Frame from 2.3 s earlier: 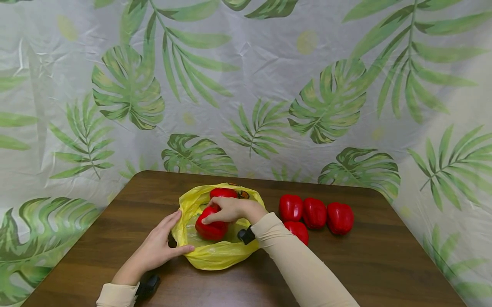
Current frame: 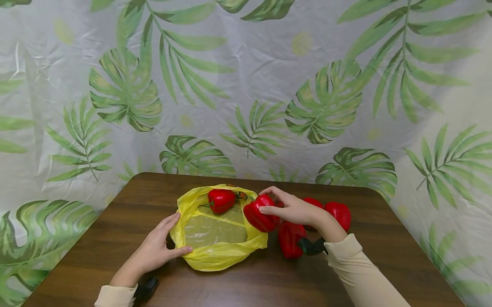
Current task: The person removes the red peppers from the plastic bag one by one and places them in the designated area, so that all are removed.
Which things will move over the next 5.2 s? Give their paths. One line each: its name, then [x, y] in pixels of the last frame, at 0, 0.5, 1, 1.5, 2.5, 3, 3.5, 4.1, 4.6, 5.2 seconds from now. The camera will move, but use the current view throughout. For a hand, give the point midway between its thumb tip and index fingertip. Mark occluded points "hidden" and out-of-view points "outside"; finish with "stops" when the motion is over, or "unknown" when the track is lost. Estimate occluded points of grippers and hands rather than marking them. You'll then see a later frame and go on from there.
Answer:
red bell pepper: [261, 213] [278, 215] [294, 215] [310, 223] [322, 232] [325, 236] [325, 242] [322, 243] stops
right hand: [263, 202] [281, 204] [298, 205] [313, 210] [325, 219] [327, 223] [328, 230] [326, 231] stops

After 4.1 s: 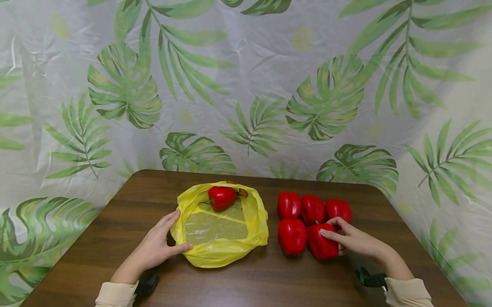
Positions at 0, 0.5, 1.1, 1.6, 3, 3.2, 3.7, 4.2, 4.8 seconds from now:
right hand: [327, 228] [326, 228] [323, 228] [323, 228] [299, 198] [280, 197] [247, 199] [229, 199] [221, 196]

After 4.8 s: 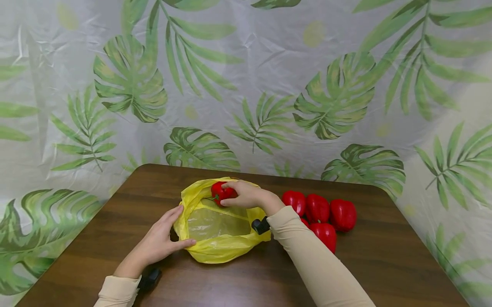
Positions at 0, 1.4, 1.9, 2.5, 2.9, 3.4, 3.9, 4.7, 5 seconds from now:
red bell pepper: [223, 194] [218, 199] [215, 210] [214, 212] [214, 213] [216, 214] [215, 214] [216, 213] [222, 213]
right hand: [225, 194] [217, 198] [214, 205] [212, 204] [214, 205] [214, 206] [214, 206] [216, 205] [221, 203]

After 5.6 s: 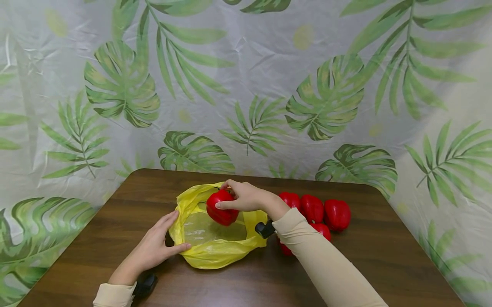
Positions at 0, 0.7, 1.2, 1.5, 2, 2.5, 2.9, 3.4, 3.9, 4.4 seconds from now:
red bell pepper: [222, 207] [238, 202] [256, 206] [269, 202] [290, 200] [316, 205] [330, 212] [341, 219] [348, 223] [352, 228]
right hand: [223, 198] [238, 191] [257, 193] [271, 190] [296, 189] [319, 193] [333, 199] [343, 206] [350, 211] [355, 215]

